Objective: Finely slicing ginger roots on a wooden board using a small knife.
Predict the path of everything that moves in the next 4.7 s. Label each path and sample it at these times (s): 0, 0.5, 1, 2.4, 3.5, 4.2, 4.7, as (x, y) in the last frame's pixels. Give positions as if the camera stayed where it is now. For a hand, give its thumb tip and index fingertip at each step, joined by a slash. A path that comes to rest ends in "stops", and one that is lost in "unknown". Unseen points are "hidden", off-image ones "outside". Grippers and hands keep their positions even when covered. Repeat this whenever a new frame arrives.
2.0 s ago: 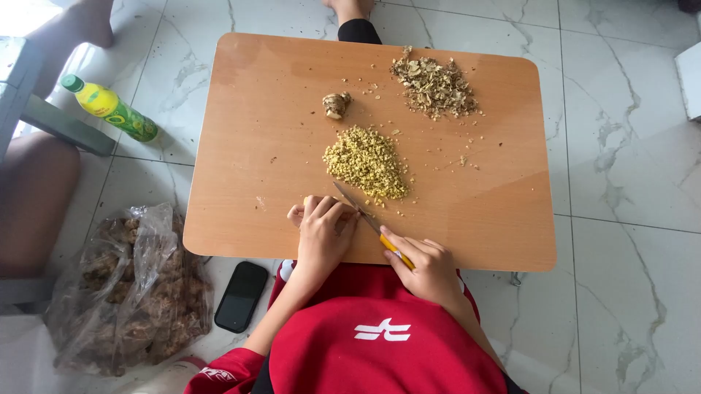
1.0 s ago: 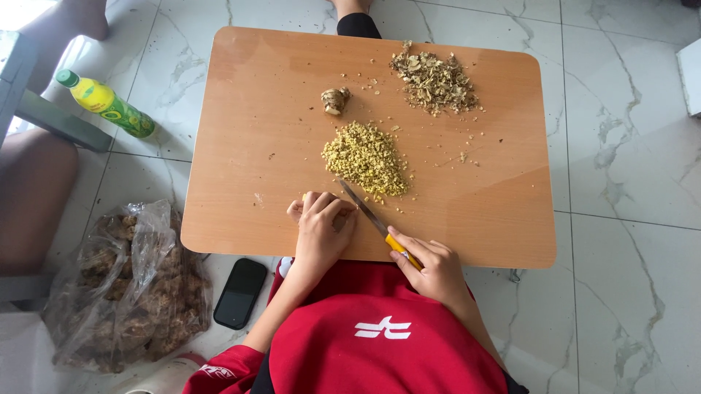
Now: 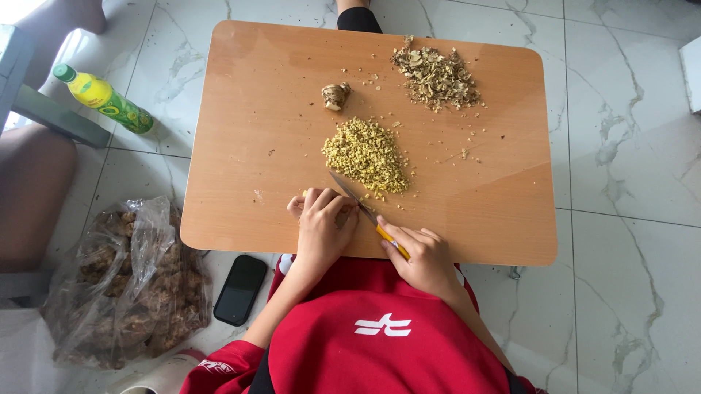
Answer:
small knife with yellow handle: (373, 222) (377, 223) (386, 203) (397, 196) (373, 221) (379, 223) (367, 213)
thin ginger strip: hidden hidden hidden (327, 211) (341, 198) stops
left hand: (355, 211)/(353, 209) (355, 210)/(350, 209) (351, 208)/(347, 188) (323, 215)/(324, 209) (351, 210)/(350, 212) stops
right hand: (382, 241)/(376, 223) (386, 243)/(380, 225) (393, 224)/(390, 204) (411, 212)/(404, 195) (382, 237)/(377, 224) (387, 241)/(383, 227) (376, 231)/(372, 217)

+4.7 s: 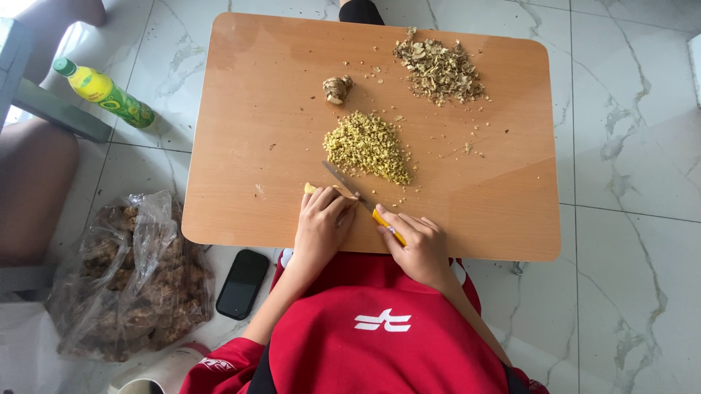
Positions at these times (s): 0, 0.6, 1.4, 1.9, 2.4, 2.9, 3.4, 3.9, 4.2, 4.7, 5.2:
small knife with yellow handle: (370, 210) (371, 205) (376, 211) (376, 210) (374, 211) (375, 211) (370, 205) (382, 220) (400, 222) (389, 226) (383, 220)
right hand: (380, 228)/(376, 214) (377, 225)/(375, 207) (383, 231)/(381, 213) (380, 229)/(378, 209) (379, 231)/(376, 213) (383, 231)/(379, 215) (378, 225)/(377, 207) (389, 240)/(386, 222) (408, 242)/(406, 222) (397, 247)/(393, 228) (392, 241)/(388, 222)

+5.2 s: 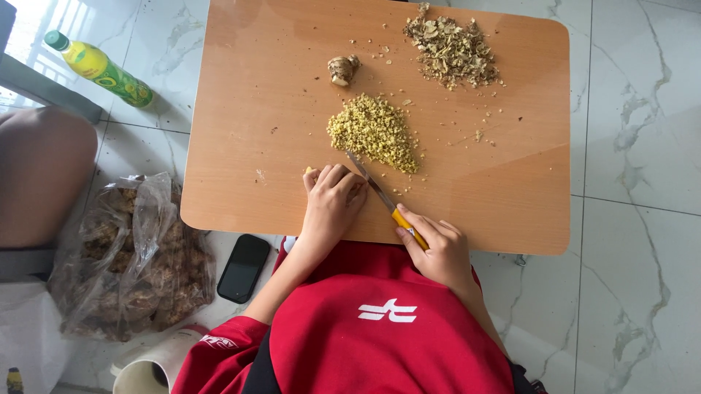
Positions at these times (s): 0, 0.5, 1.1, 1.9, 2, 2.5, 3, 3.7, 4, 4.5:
small knife with yellow handle: (390, 206) (379, 194) (391, 206) (389, 203) (390, 203) (381, 196) (403, 204) (398, 187) (381, 209) (393, 195)
peeled ginger chunk: (308, 170) (308, 170) (308, 170) (308, 170) (308, 170) (308, 170) (314, 177) (323, 187) stops
left hand: (365, 186)/(362, 187) (365, 186)/(361, 187) (368, 186)/(362, 188) (367, 186)/(363, 187) (368, 186)/(363, 187) (367, 186)/(362, 188) (358, 176)/(364, 177) (316, 184)/(323, 171) (335, 195)/(333, 185) (339, 192)/(332, 178)
right hand: (399, 228)/(395, 209) (388, 214)/(383, 194) (399, 227)/(397, 209) (397, 225)/(395, 207) (397, 226)/(395, 208) (389, 216)/(384, 198) (411, 223)/(408, 205) (407, 208)/(405, 190) (393, 224)/(389, 211) (405, 216)/(400, 196)

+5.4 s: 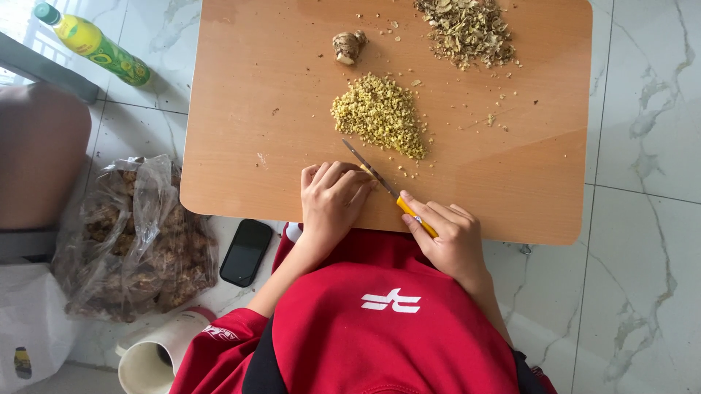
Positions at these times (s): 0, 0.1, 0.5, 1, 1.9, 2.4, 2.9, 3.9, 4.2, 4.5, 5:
small knife with yellow handle: (393, 195) (393, 194) (389, 192) (380, 185) (390, 204) (405, 192) (407, 189) (409, 199) (397, 205) (394, 206) (387, 200)
peeled ginger chunk: (365, 172) (365, 171) (364, 172) (362, 174) (301, 165) stops
peeled ginger slice: hidden hidden hidden hidden hidden (361, 182) (347, 174) (366, 178) (366, 179) (364, 179) (358, 179)
left hand: (371, 180)/(368, 181) (371, 180)/(368, 181) (369, 179)/(366, 185) (369, 181)/(362, 181) (377, 196)/(383, 195) (361, 186)/(357, 165) (349, 179)/(346, 159) (362, 183)/(365, 184) (364, 191)/(366, 191) (366, 194)/(365, 192) (361, 190)/(365, 189)
right hand: (407, 213)/(401, 195) (408, 212)/(401, 196) (403, 211)/(394, 196) (391, 209)/(389, 197) (413, 220)/(401, 212) (419, 215)/(412, 198) (424, 210)/(419, 196) (418, 221)/(424, 215) (408, 225)/(412, 215) (407, 226)/(409, 210) (401, 219)/(396, 204)

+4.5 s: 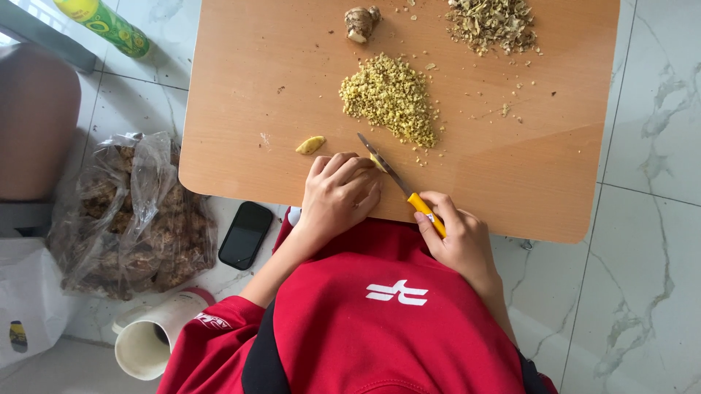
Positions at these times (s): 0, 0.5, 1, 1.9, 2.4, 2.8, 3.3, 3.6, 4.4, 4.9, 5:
small knife with yellow handle: (406, 192) (399, 185) (400, 186) (397, 180) (393, 174) (418, 199) (416, 188) (433, 208) (464, 197) (427, 229) (425, 217)
peeled ginger slice: (377, 162) (371, 161) (373, 163) (373, 157) (374, 152) (379, 153) (376, 148) (376, 144) (318, 132) (323, 133) (324, 133)
left hand: (378, 178)/(378, 176) (374, 174)/(377, 173) (374, 177)/(377, 169) (375, 171)/(375, 167) (370, 173)/(375, 158) (373, 173)/(380, 160) (373, 169)/(378, 155) (379, 168)/(379, 153) (334, 128)/(338, 126) (375, 145)/(371, 142) (384, 150)/(377, 148)
right hand: (419, 214)/(421, 197) (412, 206)/(408, 190) (414, 207)/(410, 189) (409, 202)/(405, 182) (405, 201)/(400, 176) (432, 222)/(424, 199) (428, 216)/(421, 194) (449, 235)/(442, 213) (470, 226)/(477, 202) (449, 251)/(436, 229) (442, 239)/(434, 217)

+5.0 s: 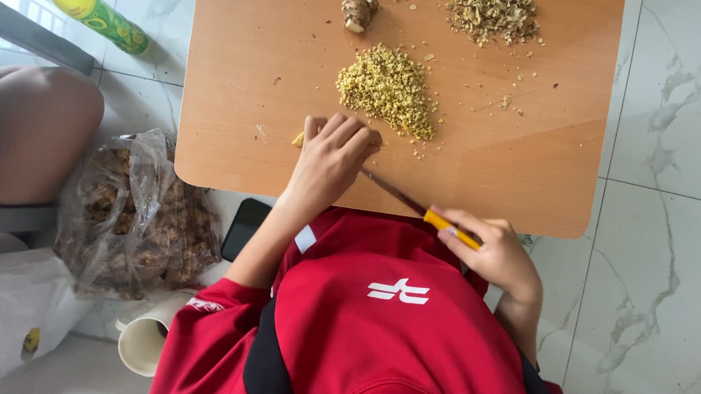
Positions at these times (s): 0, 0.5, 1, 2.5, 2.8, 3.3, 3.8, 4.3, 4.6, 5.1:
small knife with yellow handle: (423, 212) (429, 200) (424, 199) (395, 177) (406, 185) (410, 193) (416, 187) (401, 186) (414, 183) (401, 188)
left hand: (381, 144)/(373, 142) (378, 170)/(378, 168) (368, 165)/(370, 160) stops
right hand: (441, 234)/(432, 212) (445, 223)/(440, 200) (441, 223)/(436, 201) (412, 200)/(408, 181) (423, 207)/(418, 189) (427, 213)/(423, 195) (431, 208)/(428, 188) (416, 208)/(410, 189) (428, 204)/(426, 184) (415, 209)/(412, 190)

